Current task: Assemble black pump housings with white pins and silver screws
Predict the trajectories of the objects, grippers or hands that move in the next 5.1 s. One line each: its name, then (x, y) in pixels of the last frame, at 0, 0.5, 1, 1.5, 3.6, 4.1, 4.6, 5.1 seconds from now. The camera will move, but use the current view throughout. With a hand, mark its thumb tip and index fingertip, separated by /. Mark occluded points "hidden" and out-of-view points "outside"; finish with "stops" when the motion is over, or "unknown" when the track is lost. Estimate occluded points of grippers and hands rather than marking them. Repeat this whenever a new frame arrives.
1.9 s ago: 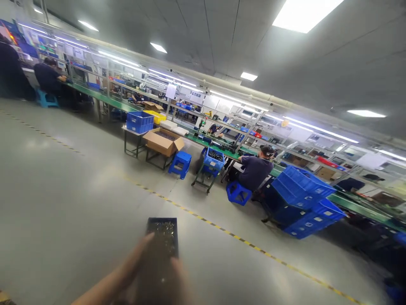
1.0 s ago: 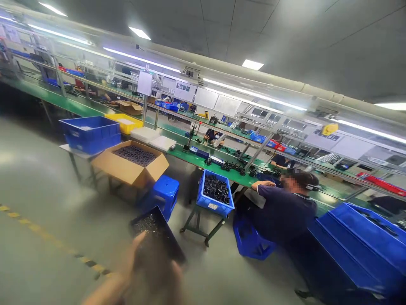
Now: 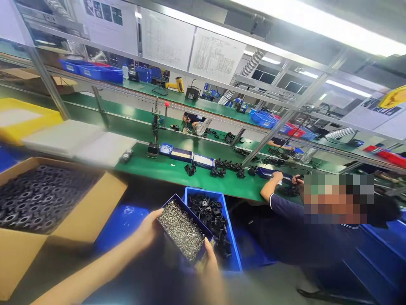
dark blue tray of silver screws: (184, 229) (199, 171) (197, 156) stops
left hand: (166, 210)/(169, 214) (191, 156)/(190, 161) (190, 147)/(189, 151) (186, 147)/(184, 146) unknown
right hand: (206, 239)/(198, 235) (212, 170)/(208, 172) (207, 152)/(204, 155) (211, 160)/(211, 163) unknown

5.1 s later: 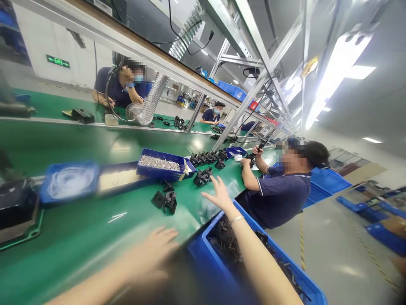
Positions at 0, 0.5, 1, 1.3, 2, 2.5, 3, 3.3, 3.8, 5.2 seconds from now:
black pump housing: (200, 179) (200, 180) (202, 181) (201, 188) (172, 202) (173, 203) (167, 202) (166, 200) stops
black pump housing: (207, 175) (207, 174) (208, 175) (207, 181) (182, 192) (183, 193) (180, 202) stops
left hand: (169, 277)/(180, 246) (167, 269)/(181, 242) (168, 243)/(179, 222) (182, 208)/(181, 192) (155, 204)/(158, 193) (178, 217)/(176, 192) (167, 210)/(172, 193) (172, 197)/(173, 176) (162, 164)/(162, 164) (157, 196)/(159, 196)
right hand: (203, 194)/(211, 178) (197, 177)/(204, 168) (197, 177)/(202, 175) (196, 186)/(201, 183) (166, 205)/(176, 195) (183, 193)/(183, 184) (183, 200)/(181, 194) (194, 183)/(192, 178) (170, 165)/(172, 165) (172, 198)/(170, 198)

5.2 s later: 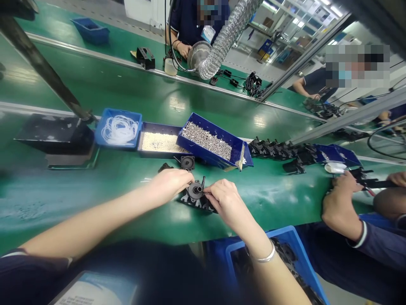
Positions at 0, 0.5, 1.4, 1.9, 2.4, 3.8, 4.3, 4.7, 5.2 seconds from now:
left hand: (189, 185)/(192, 185) (189, 189)/(191, 188) (186, 195)/(189, 188) (180, 191)/(191, 181) (178, 190)/(189, 184) (207, 148)/(210, 146) (211, 143)/(210, 144) (221, 144)/(214, 145) (201, 183)/(201, 185)
right hand: (207, 195)/(203, 193) (208, 196)/(205, 192) (206, 200)/(202, 194) (205, 197)/(202, 191) (205, 196)/(201, 188) (227, 153)/(227, 149) (220, 145)/(220, 147) (222, 142)/(221, 143) (231, 135)/(232, 137)

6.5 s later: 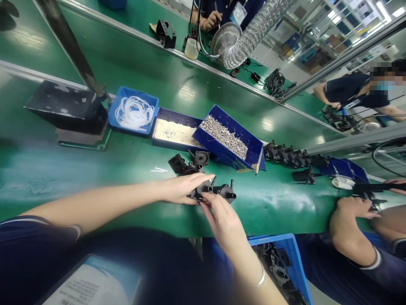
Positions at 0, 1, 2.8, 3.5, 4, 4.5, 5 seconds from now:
black pump housing: (202, 190) (204, 201) (309, 184) (321, 194) stops
black pump housing: (304, 176) (304, 176) (304, 176) (230, 188) stops
left hand: (197, 204)/(213, 177) (193, 204)/(211, 187) (206, 213)/(229, 216) (211, 205)/(233, 202) (234, 181)/(241, 165) (235, 138)/(233, 139) (216, 186)/(216, 187)
right hand: (204, 207)/(199, 195) (190, 215)/(199, 199) (305, 179)/(316, 177) (234, 199)/(241, 180) (246, 149)/(244, 147) (243, 142)/(241, 143) (249, 141)/(246, 141)

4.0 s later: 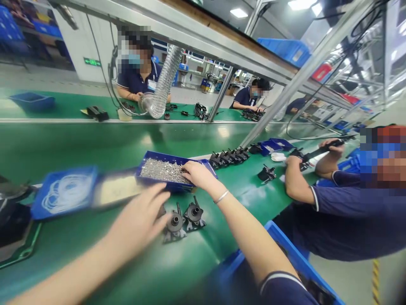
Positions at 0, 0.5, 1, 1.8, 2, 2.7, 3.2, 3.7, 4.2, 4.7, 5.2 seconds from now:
black pump housing: (174, 225) (174, 225) (174, 225) (172, 227) (161, 243) (160, 246) (160, 244) stops
left hand: (168, 211)/(169, 195) (172, 170)/(171, 171) (165, 223)/(167, 223) (172, 245)/(171, 209) (161, 262)/(163, 223) (160, 263)/(163, 229) (161, 260)/(154, 223) (160, 258)/(151, 226) (160, 260)/(151, 227) (161, 265)/(151, 225) (161, 264)/(150, 223)
right hand: (184, 174)/(184, 173) (181, 169)/(181, 170) (184, 166)/(182, 167) (189, 223)/(183, 223) (181, 237)/(175, 234) (173, 247)/(165, 239) (175, 252)/(165, 242) (174, 251)/(166, 239) (175, 256)/(162, 243) (177, 173)/(177, 174) (175, 169)/(176, 170)

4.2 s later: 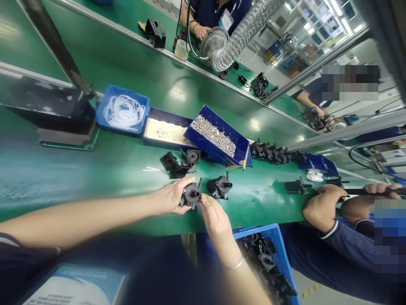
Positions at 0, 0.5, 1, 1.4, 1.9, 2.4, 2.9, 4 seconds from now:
right hand: (202, 210)/(200, 196) (224, 143)/(223, 144) (227, 138)/(228, 139) (206, 180)/(206, 183) (195, 184)/(189, 183) (202, 193)/(191, 181) (223, 145)/(223, 145) (194, 204)/(190, 200)

